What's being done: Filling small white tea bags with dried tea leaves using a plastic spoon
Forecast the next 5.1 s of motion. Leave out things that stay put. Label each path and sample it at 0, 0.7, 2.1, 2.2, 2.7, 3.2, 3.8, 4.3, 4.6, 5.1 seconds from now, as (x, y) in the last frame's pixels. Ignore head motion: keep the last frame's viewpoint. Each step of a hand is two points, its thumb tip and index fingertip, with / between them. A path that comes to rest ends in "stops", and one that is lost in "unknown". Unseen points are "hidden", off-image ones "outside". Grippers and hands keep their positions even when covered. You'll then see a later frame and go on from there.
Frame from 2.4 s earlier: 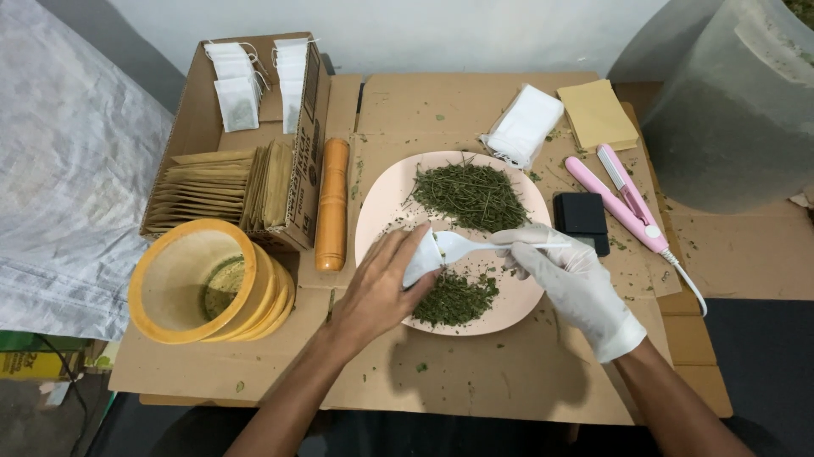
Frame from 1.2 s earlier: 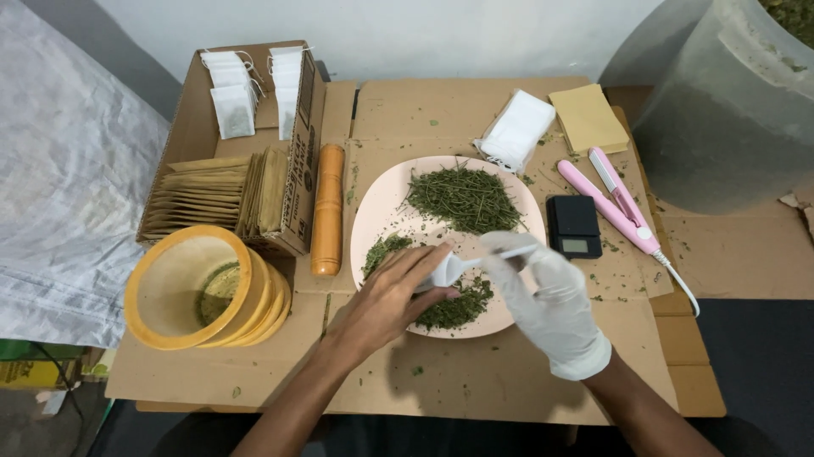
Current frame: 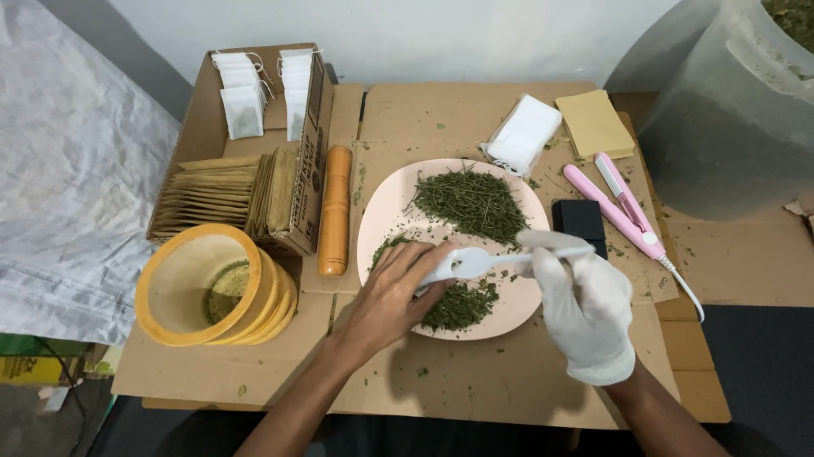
white plastic spoon: (500, 259) (521, 239) (523, 265) (509, 268) (502, 263) (503, 265) (512, 253) (518, 234) (492, 248) (482, 263)
small white tea bag: (438, 270) (429, 258) (414, 254) (415, 254) (413, 254) (414, 254) (414, 259) (422, 265) (431, 269) (428, 259)
left hand: (447, 284)/(456, 248) (434, 274)/(435, 235) (425, 264)/(424, 226) (425, 266)/(424, 228) (423, 264)/(422, 227) (425, 265)/(422, 228) (426, 279)/(422, 237) (429, 284)/(429, 241) (436, 292)/(437, 248) (436, 270)/(429, 226)
right hand: (535, 249)/(521, 252) (571, 220)/(549, 215) (534, 232)/(526, 236) (520, 238)/(512, 249) (524, 234)/(516, 247) (519, 238)/(509, 256) (538, 222)/(528, 232) (564, 210)/(543, 211) (525, 238)/(509, 236) (514, 287)/(506, 261)

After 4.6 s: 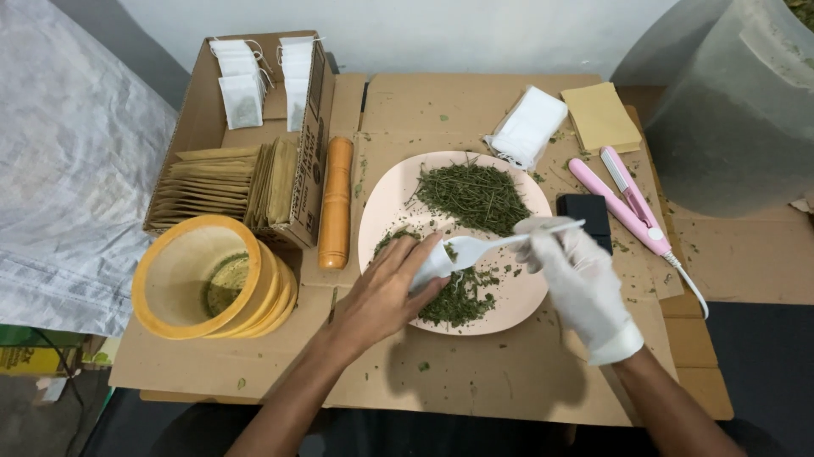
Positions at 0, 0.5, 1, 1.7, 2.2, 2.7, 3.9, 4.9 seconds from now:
white plastic spoon: (496, 242) (486, 258) (532, 252) (511, 276) (514, 259) (515, 231) (511, 262) (524, 242)
small white tea bag: (434, 263) (430, 253) (417, 250) (417, 250) (418, 251) stops
left hand: (438, 287)/(440, 242) (439, 264)/(431, 220) (430, 261)/(423, 218) (432, 263)/(423, 220) (432, 268)/(422, 222) (436, 274)/(428, 224) (429, 266)/(421, 223) (435, 274)/(427, 226)
right hand: (529, 232)/(513, 230) (519, 282)/(512, 256) (560, 230)/(549, 238) (520, 248)/(521, 261) (533, 233)/(527, 240) (552, 210)/(537, 216) (532, 240)/(520, 243) (556, 224)/(546, 219)

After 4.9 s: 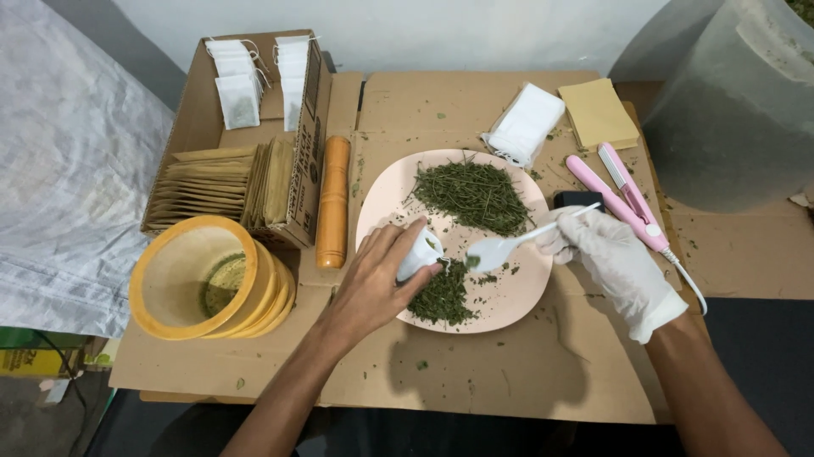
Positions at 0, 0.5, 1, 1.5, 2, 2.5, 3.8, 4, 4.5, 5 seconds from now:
white plastic spoon: (521, 239) (487, 233) (489, 270) hidden hidden hidden (457, 247) stops
small white tea bag: (420, 253) (421, 252) (408, 243) (439, 261) (461, 261) (480, 263) (460, 247) (430, 227) (426, 223) (446, 240)
left hand: (432, 271)/(424, 223) (434, 267)/(423, 220) (424, 254)/(412, 212) (439, 264)/(433, 241) (444, 274)/(450, 266) (451, 280)/(452, 245) (437, 274)/(447, 264) (411, 257)/(416, 251) (410, 249)/(412, 249) (426, 261)/(432, 255)
right hand: (554, 220)/(544, 215) (518, 233)/(512, 236) (527, 261)/(521, 261) (447, 307)/(456, 266) (446, 294)/(450, 266) (474, 289)/(479, 264) (518, 259)/(513, 245) (612, 244)/(596, 232) (611, 247)/(613, 235) (576, 243)/(575, 237)

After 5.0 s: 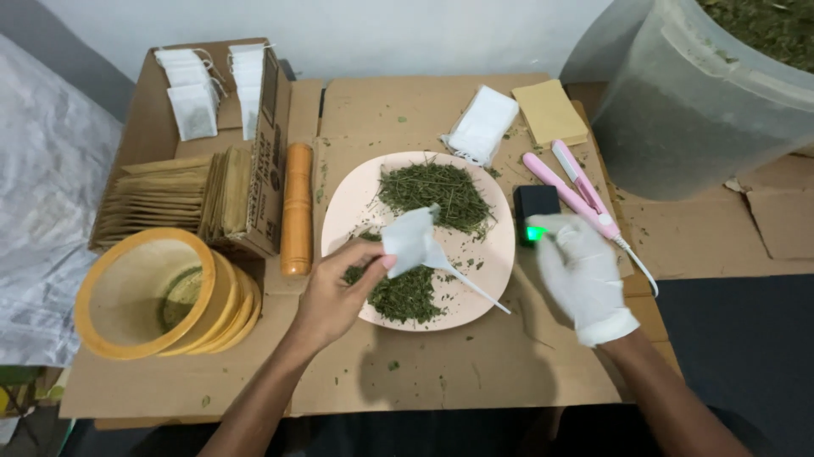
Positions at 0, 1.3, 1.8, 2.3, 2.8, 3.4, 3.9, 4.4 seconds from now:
small white tea bag: (408, 241) (449, 266) (448, 266) (444, 261) (442, 257) (450, 258) (446, 253) (450, 249)
left hand: (389, 263)/(395, 256) (429, 280)/(435, 272) (424, 279)/(428, 275) (420, 274)/(428, 267) (419, 270)/(428, 264) (433, 280)/(436, 271) (419, 274)/(427, 269) (416, 272)/(418, 255)
right hand: (534, 237)/(532, 231) (424, 276)/(423, 255) (443, 280)/(444, 264) (438, 286)/(438, 262) (430, 289)/(438, 270) (434, 283)/(436, 254) (441, 278)/(442, 256) (449, 278)/(453, 255)

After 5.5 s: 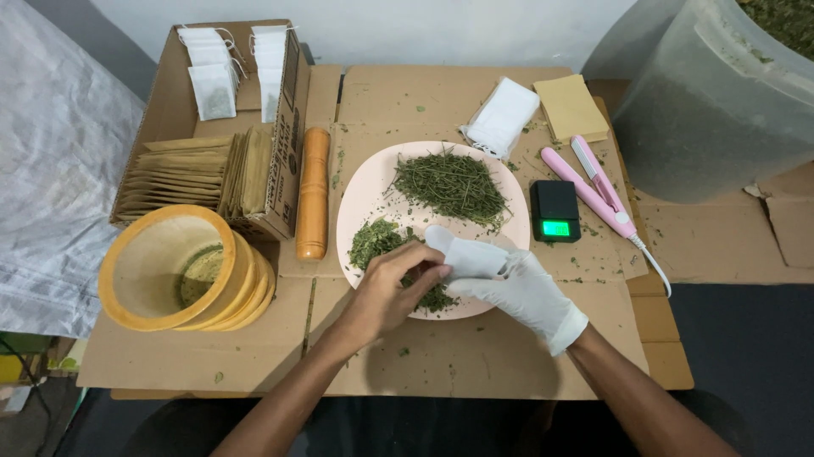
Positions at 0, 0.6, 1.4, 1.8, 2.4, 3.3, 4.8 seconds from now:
small white tea bag: (474, 259) (477, 258) (475, 243) (475, 250) (464, 259) (456, 258) (559, 192)
left hand: (445, 276)/(451, 267) (443, 269)/(448, 263) (437, 264)/(447, 255) (435, 263)/(443, 252) (445, 280)/(447, 275) (445, 286)/(449, 263) (414, 247)/(423, 234)
right hand: (433, 291)/(436, 255) (464, 259)/(470, 253) (459, 263)/(454, 239) (471, 277)/(473, 249) (447, 269)/(454, 245) (471, 266)/(474, 249) (583, 193)/(596, 191)

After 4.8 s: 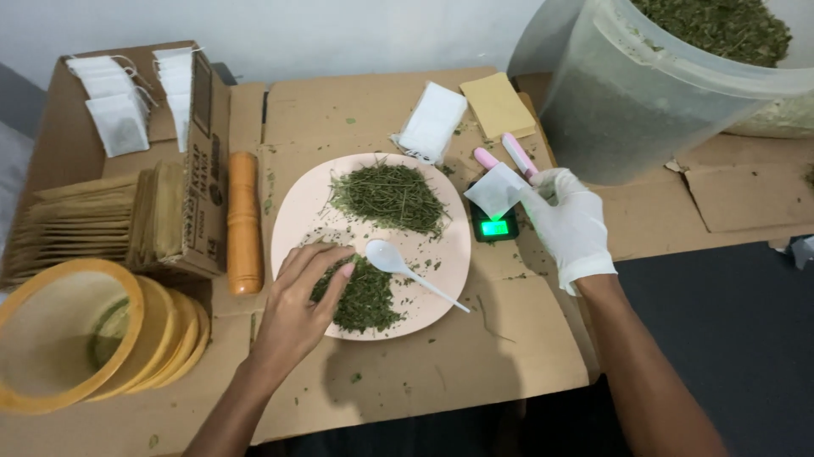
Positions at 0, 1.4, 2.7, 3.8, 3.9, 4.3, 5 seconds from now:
small white tea bag: (495, 190) (507, 184) (378, 287) (372, 271) (375, 264) (375, 260) (367, 251)
left hand: (348, 267)/(356, 252) (345, 265)/(354, 246) (376, 297)/(362, 266) (348, 273)/(325, 240) (367, 283)/(336, 234) (375, 291)/(351, 240) (350, 267)/(347, 264)
right hand: (517, 189)/(529, 185) (516, 186)/(521, 176) (387, 294)/(391, 276) (384, 295)/(384, 277) (383, 293)/(390, 273) (382, 292)/(386, 274) (383, 264)/(399, 258)

